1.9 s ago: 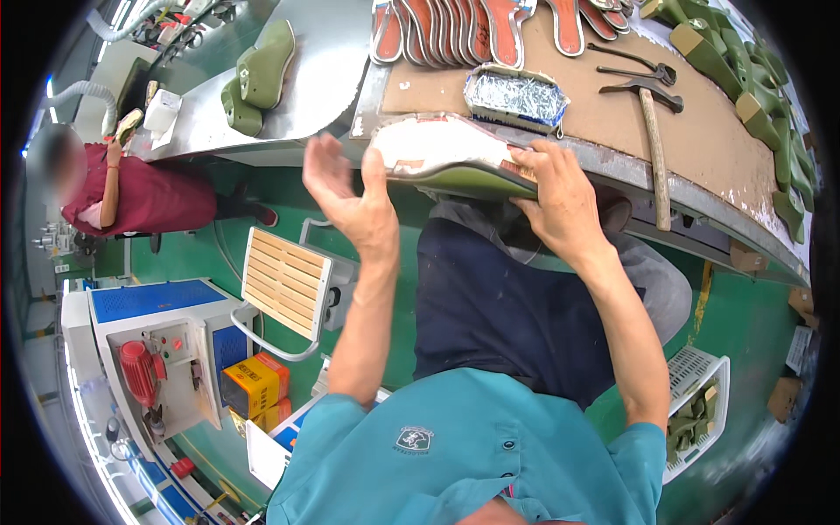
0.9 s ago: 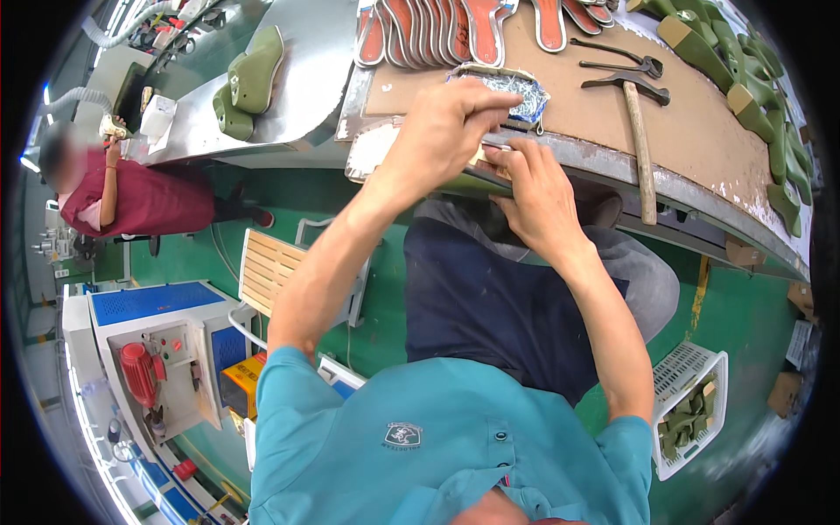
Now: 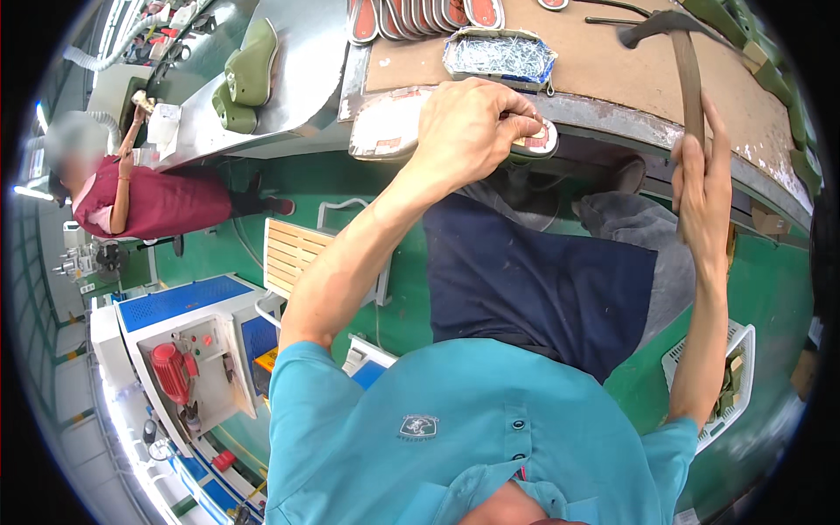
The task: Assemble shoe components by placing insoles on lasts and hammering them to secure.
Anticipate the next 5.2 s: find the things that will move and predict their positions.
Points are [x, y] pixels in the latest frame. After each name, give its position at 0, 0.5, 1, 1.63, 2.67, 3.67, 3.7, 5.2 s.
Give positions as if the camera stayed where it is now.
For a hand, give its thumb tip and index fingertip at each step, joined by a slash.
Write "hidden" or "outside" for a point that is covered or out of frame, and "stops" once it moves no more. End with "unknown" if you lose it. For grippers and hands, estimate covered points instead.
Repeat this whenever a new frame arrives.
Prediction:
wooden-handled hammer: [689, 85] [720, 106] [647, 121] [703, 166] hidden [623, 159] [642, 156] [704, 88]
green shoe last: [457, 142] [453, 141] [451, 141] [470, 146] [456, 155] [456, 158] [456, 158] [256, 89]
left hand: [533, 126]/[525, 118] [534, 129]/[530, 121] [539, 127]/[533, 121] [511, 156]/[504, 107] [517, 155]/[504, 109] [517, 156]/[493, 89] [517, 157]/[493, 86] [275, 89]/[268, 89]
right hand: [686, 140]/[690, 100] [714, 230]/[735, 167] [669, 202]/[677, 147] [687, 236]/[711, 191] [746, 230]/[776, 181] [618, 226]/[644, 176] [626, 226]/[654, 175] [708, 143]/[707, 114]

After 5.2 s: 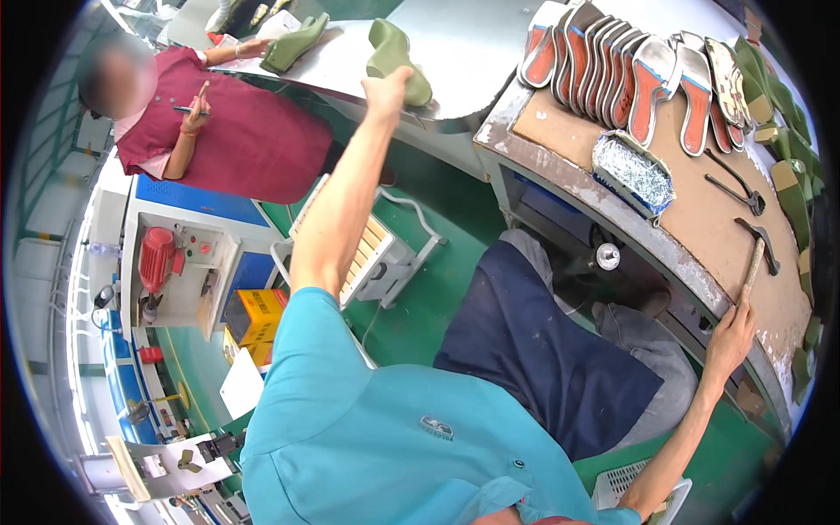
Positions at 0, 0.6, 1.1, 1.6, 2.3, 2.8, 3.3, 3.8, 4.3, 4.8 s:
wooden-handled hammer: [755, 265] [754, 263] [751, 258] [765, 217] [760, 288] [767, 288] stops
green shoe last: [394, 59] [405, 56] [376, 77] [488, 75] [374, 47] [395, 56] stops
orange and white insole: hidden hidden [398, 80] [513, 55] hidden hidden hidden hidden hidden hidden
green shoe last: hidden hidden hidden hidden [814, 274] [814, 274] [814, 274] [814, 274] hidden [806, 311]
orange and white insole: [696, 94] [696, 94] [696, 94] [696, 94] [696, 94] [700, 93] [682, 90] [514, 206] [512, 208] [565, 209]
green shoe last: [791, 199] [791, 199] [791, 199] [791, 199] [791, 199] [791, 199] [791, 199] [783, 193] [772, 197] [772, 197]
left hand: [409, 70]/[399, 65] [417, 69]/[393, 51] [362, 78]/[380, 64] [460, 67]/[500, 50] [381, 51]/[351, 47] [548, 91]/[541, 57] [682, 124]/[678, 115] [520, 234]/[523, 222] [521, 239]/[521, 225] [555, 223]/[556, 204]
right hand: [735, 309]/[746, 286] [734, 310]/[740, 289] [737, 304]/[745, 277] [671, 303]/[685, 226] [754, 316]/[767, 308] [684, 128]/[700, 138] [700, 185]/[697, 181] [787, 217]/[797, 195] [794, 267]/[801, 269] [801, 359]/[800, 352]

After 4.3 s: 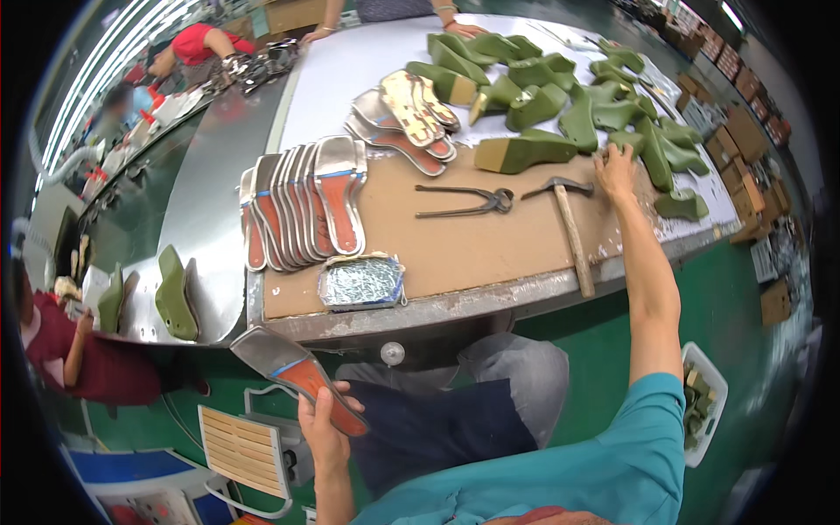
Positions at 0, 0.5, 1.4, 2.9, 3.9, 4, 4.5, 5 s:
wooden-handled hammer: [570, 226] [570, 226] [570, 226] [570, 226] [570, 226] [563, 216] [581, 222] [531, 294]
green shoe last: [626, 143] [636, 175] [299, 393] [339, 388] [320, 398] [322, 394] [335, 387] [329, 386]
orange and white insole: [299, 375] [326, 354] hidden [313, 378] [310, 392] [311, 391] [327, 381] [319, 383]
left hand: [324, 389]/[322, 376] [331, 365]/[328, 346] [301, 352]/[349, 321] [371, 251]/[369, 242] [375, 329]/[371, 320] [389, 341]/[384, 332] [398, 338]/[393, 330] [400, 343]/[397, 334]
right hand: [598, 159]/[606, 152] [671, 200]/[667, 196] [397, 422]/[395, 348] [404, 358]/[382, 339] [476, 295]/[490, 258] [537, 244]/[552, 217] [568, 278]/[571, 248] [539, 395]/[550, 350]

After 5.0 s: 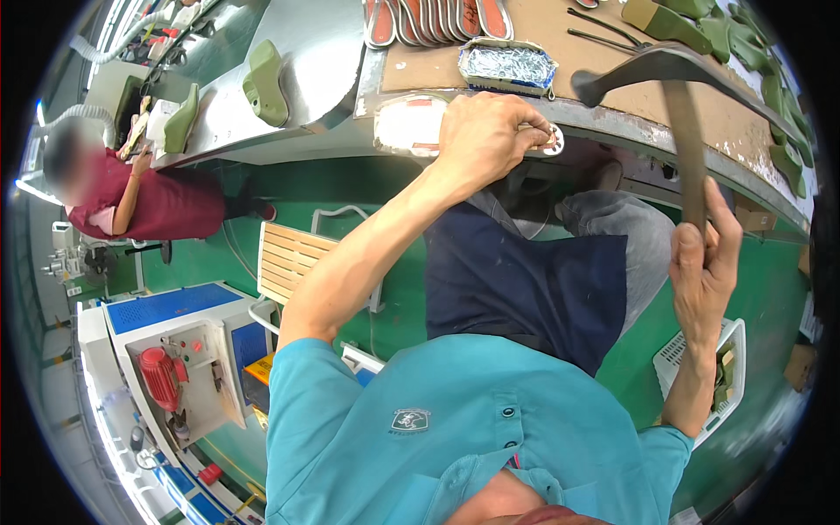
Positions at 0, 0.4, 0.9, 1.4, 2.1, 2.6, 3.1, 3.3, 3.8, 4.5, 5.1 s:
wooden-handled hammer: [685, 131] [650, 145] [672, 169] [646, 154] [782, 159] [686, 164] [604, 148] [662, 95] [671, 104] [677, 113] [667, 112]
green shoe last: [469, 144] [468, 146] [473, 148] [472, 147] [465, 147] [470, 148] [471, 147] [459, 149] [268, 55] [285, 60] [233, 88]
left hand: [543, 136]/[539, 128] [548, 142]/[542, 127] [515, 158]/[517, 112] [523, 158]/[520, 113] [518, 161]/[512, 115] [522, 158]/[516, 114] [519, 155]/[509, 106] [503, 155]/[503, 127] [279, 70]/[250, 79] [283, 83]/[255, 93] [360, 16]/[350, 21]
right hand: [682, 231]/[702, 186] [655, 222]/[667, 183] [653, 246]/[672, 210] [642, 223]/[658, 184] [712, 251]/[744, 220] [651, 232]/[673, 204] [612, 213]/[621, 176] [670, 161]/[677, 126] [675, 154]/[679, 122] [679, 167]/[685, 136] [673, 166]/[680, 131]

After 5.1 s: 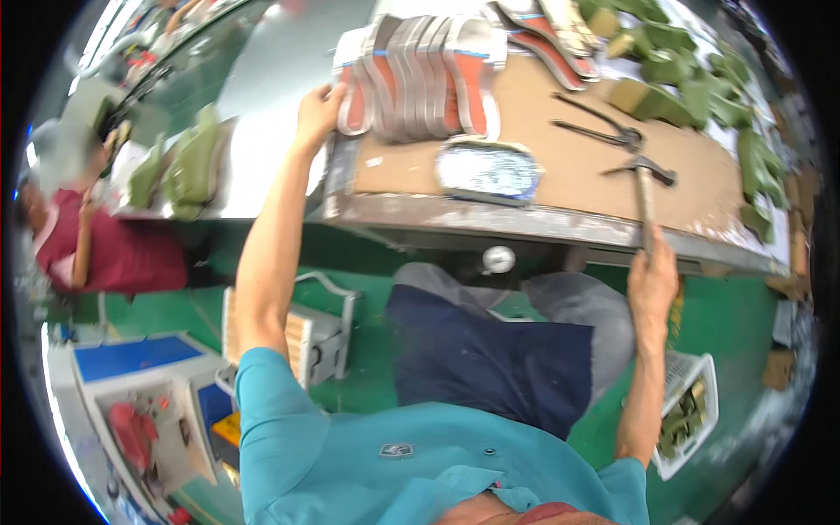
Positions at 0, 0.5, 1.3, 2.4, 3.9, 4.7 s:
wooden-handled hammer: [646, 203] [652, 219] stops
green shoe last: [652, 102] [652, 102] [673, 126] [475, 278] [464, 281] [459, 264]
orange and white insole: [352, 87] [292, 16] [423, 266] [492, 217] [438, 270] [435, 247]
left hand: [341, 86]/[329, 87] [281, 52]/[275, 53] [419, 279]/[423, 262] [436, 274]/[504, 250] [383, 276]/[365, 249] [381, 250]/[361, 233]
right hand: [645, 255]/[657, 221] [680, 191]/[691, 168] [679, 168]/[701, 146] [528, 332]/[533, 276] [520, 273]/[515, 252] [508, 265]/[507, 236]

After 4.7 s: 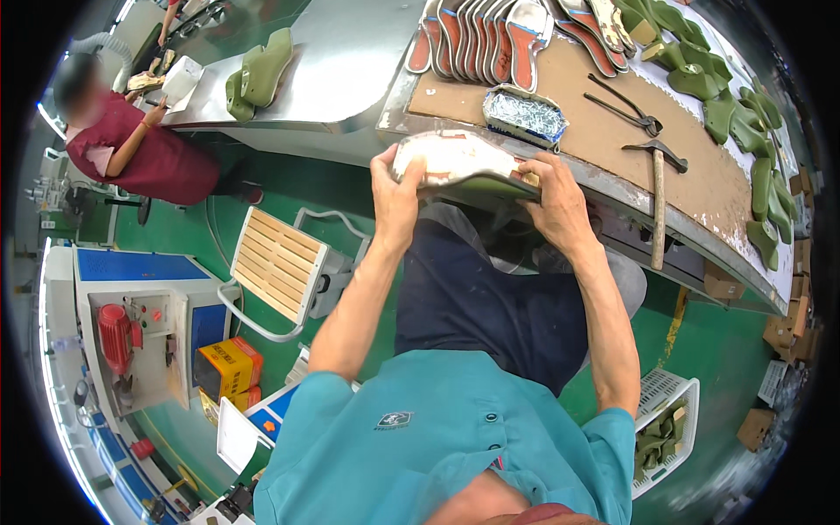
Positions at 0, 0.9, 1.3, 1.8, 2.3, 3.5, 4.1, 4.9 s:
wooden-handled hammer: [659, 192] [659, 192] [659, 192] [660, 183] [647, 192] [626, 205] [623, 174] [596, 188]
left hand: [413, 159]/[395, 150] [524, 98]/[524, 91] [520, 141]/[526, 130] [545, 170]/[540, 163] [538, 174]/[536, 167] [523, 195]/[524, 155] stops
right hand: [522, 201]/[524, 167] [520, 203]/[522, 166] [521, 203]/[523, 166] [660, 215]/[666, 193] [644, 243]/[653, 212] [619, 263]/[638, 228] [626, 230]/[638, 193] [598, 248]/[609, 207]

